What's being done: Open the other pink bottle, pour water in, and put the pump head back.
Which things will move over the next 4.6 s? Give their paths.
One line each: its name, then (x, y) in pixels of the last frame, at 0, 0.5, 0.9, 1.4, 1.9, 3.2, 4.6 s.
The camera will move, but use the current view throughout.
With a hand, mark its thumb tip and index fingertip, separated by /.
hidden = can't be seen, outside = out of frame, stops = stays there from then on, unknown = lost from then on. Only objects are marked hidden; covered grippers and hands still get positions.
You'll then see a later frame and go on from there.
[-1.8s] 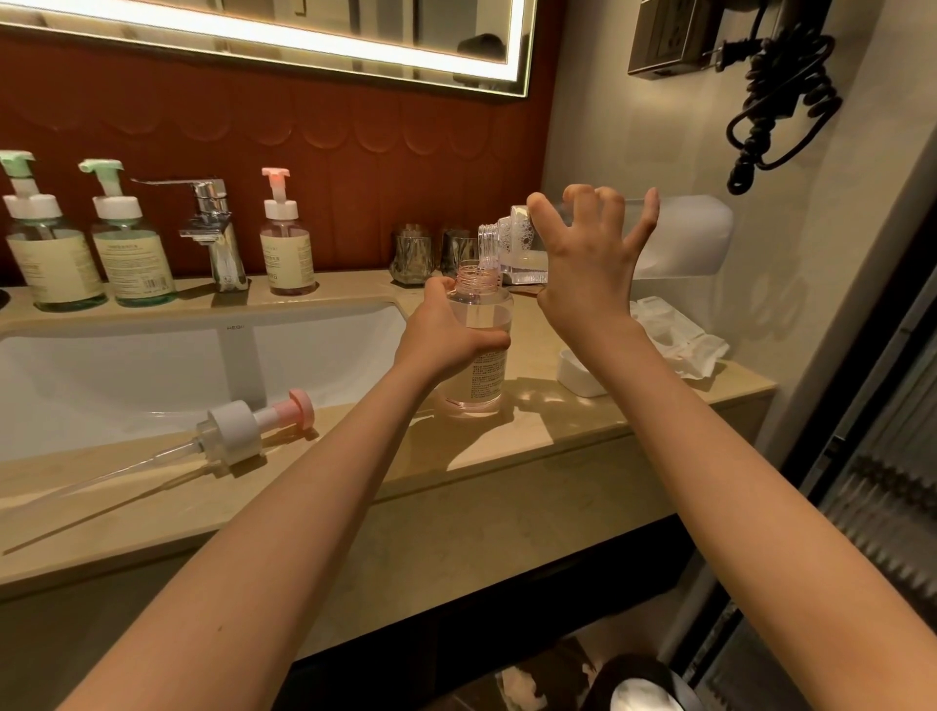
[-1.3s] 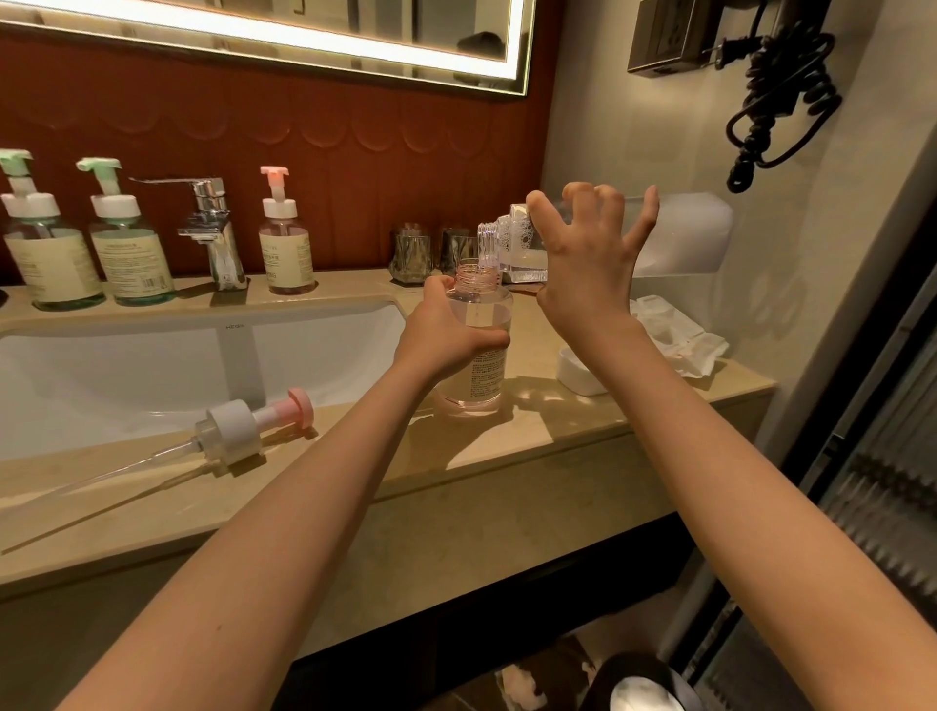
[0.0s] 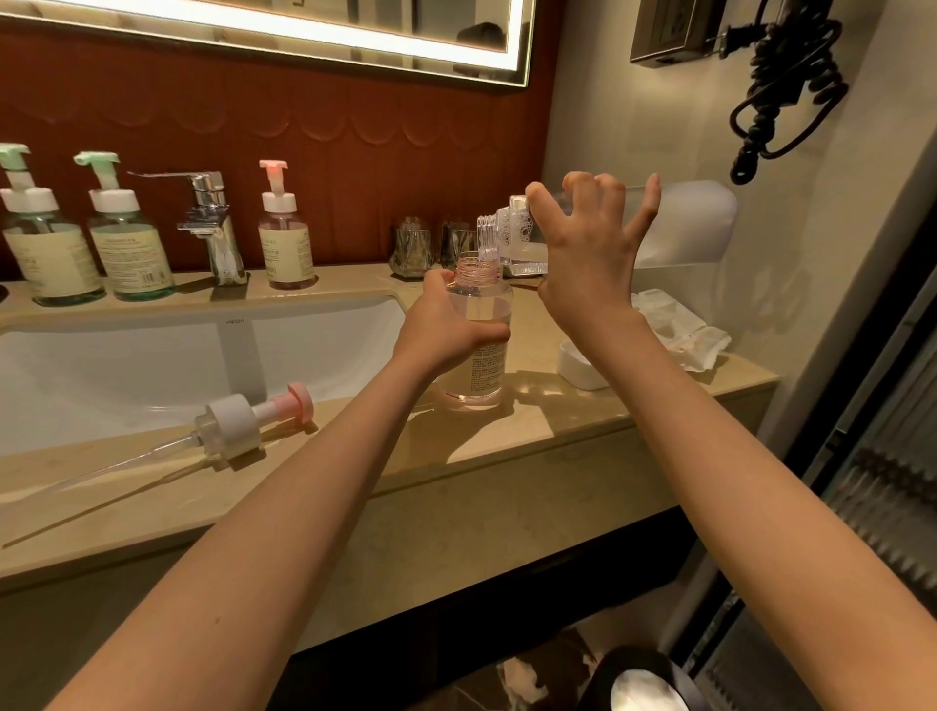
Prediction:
tall clear water bottle: (613, 227) (613, 227) (614, 226) (613, 225) (612, 222) (613, 219) (612, 208)

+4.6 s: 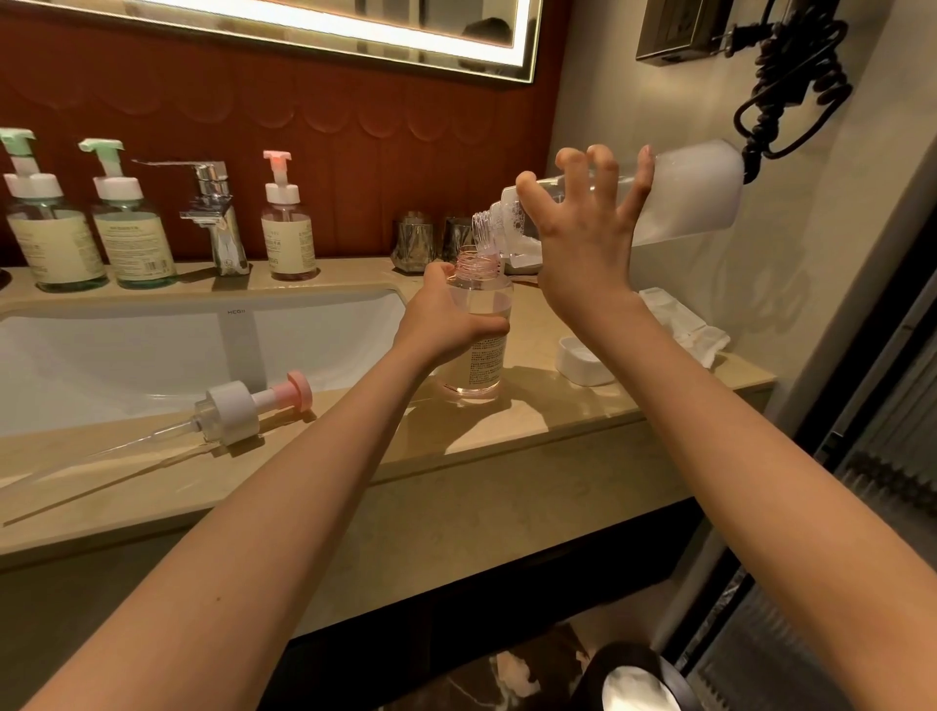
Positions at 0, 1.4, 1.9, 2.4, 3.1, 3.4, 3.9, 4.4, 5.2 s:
tall clear water bottle: (613, 204) (611, 182) (607, 174) (604, 169) (608, 154) (603, 149) (603, 161) (608, 226) (544, 251)
right hand: (573, 233)/(537, 173) (557, 232)/(527, 177) (556, 231)/(526, 178) (556, 219)/(526, 172) (548, 240)/(515, 190) (544, 243)/(509, 190) (555, 247)/(524, 189) (559, 251)/(535, 183) (517, 255)/(556, 210)

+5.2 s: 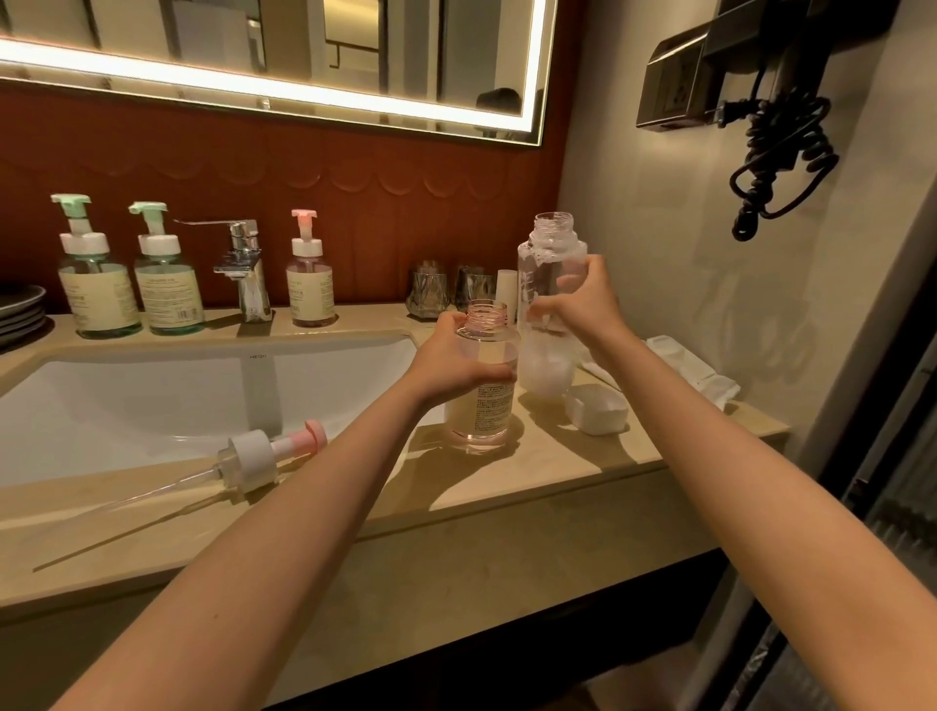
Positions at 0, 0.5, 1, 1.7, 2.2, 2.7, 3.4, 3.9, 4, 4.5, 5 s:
pink pump head with tube: (250, 459) (250, 459) (254, 457) (259, 454) (322, 307) (414, 188) (472, 180) (488, 252) (488, 253) (489, 305) (487, 309)
tall clear water bottle: (550, 308) (541, 326) (543, 338) stops
left hand: (515, 371)/(468, 315) (516, 369)/(467, 314) (452, 401)/(416, 318) (266, 476)/(253, 445) (363, 326)/(344, 308) (449, 199)/(411, 152) (506, 177)/(476, 159) (514, 250)/(489, 234) (516, 254)/(489, 236) (511, 307)/(505, 301) (511, 350)/(518, 324)
right hand: (525, 309)/(562, 266) (508, 323)/(565, 284) (488, 317)/(490, 261) (302, 453)/(306, 418) (329, 349)/(369, 293) (408, 221)/(433, 180) (468, 199)/(483, 173) (493, 268)/(500, 253) (494, 269)/(500, 254) (477, 324)/(507, 271) (489, 351)/(507, 278)

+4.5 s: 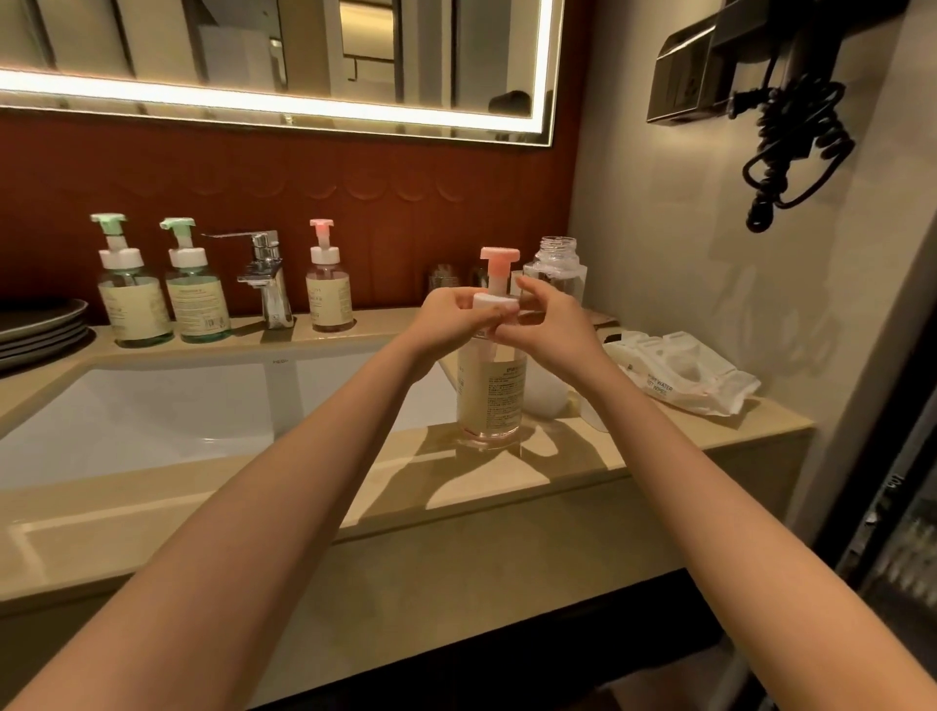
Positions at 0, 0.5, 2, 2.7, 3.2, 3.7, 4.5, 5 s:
clear pink soap bottle: (492, 383) (491, 386) (491, 392) (492, 398) (491, 398) (489, 398) (486, 394) (449, 365)
pink pump head with tube: (496, 305) (495, 309) (495, 315) (495, 313) (493, 316) (493, 318) (490, 317) (453, 291)
left hand: (518, 306)/(513, 301) (518, 348)/(525, 322) (528, 356)/(521, 328) (525, 340)/(505, 315) (522, 341)/(489, 326) (531, 342)/(487, 328) (537, 376)/(472, 334) (472, 348)/(448, 331)
right hand: (485, 323)/(515, 271) (497, 350)/(515, 278) (480, 305)/(513, 262) (466, 306)/(507, 270) (473, 309)/(503, 269) (472, 306)/(517, 260) (479, 296)/(512, 263) (462, 358)/(485, 301)

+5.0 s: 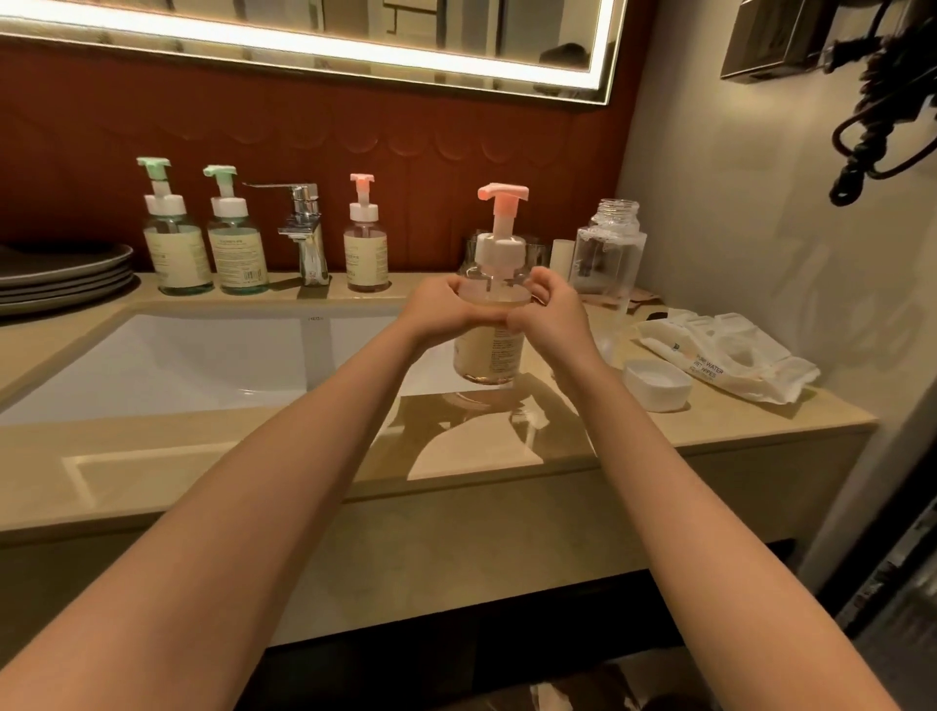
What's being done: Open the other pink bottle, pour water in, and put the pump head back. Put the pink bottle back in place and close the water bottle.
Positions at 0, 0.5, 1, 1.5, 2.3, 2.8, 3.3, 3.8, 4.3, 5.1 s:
clear pink soap bottle: (490, 330) (441, 262) (418, 243) (418, 260) stops
pink pump head with tube: (501, 252) (441, 195) (422, 192) (420, 215) stops
tall clear water bottle: (603, 286) (603, 286) (603, 286) (603, 286) (603, 286) (603, 286) (603, 286) (603, 286) (592, 299) (570, 299)
white bottle cap: (656, 384) (656, 384) (656, 384) (656, 384) (656, 384) (656, 384) (656, 384) (640, 384) (664, 251) (589, 195)
left hand: (517, 313)/(490, 295) (467, 242)/(441, 242) (408, 217)/(393, 225) (404, 235)/(409, 255) (432, 231)/(441, 245) (480, 268)/(494, 275) (579, 313)/(586, 318) (600, 333)/(545, 307) (622, 298)/(568, 266) (596, 284)/(567, 241)
right hand: (506, 323)/(533, 265) (427, 262)/(477, 213) (396, 237)/(439, 221) (402, 255)/(440, 238) (423, 256)/(450, 234) (471, 280)/(478, 259) (579, 308)/(586, 319) (613, 378)/(658, 349) (644, 268)/(691, 200) (565, 201)/(563, 170)

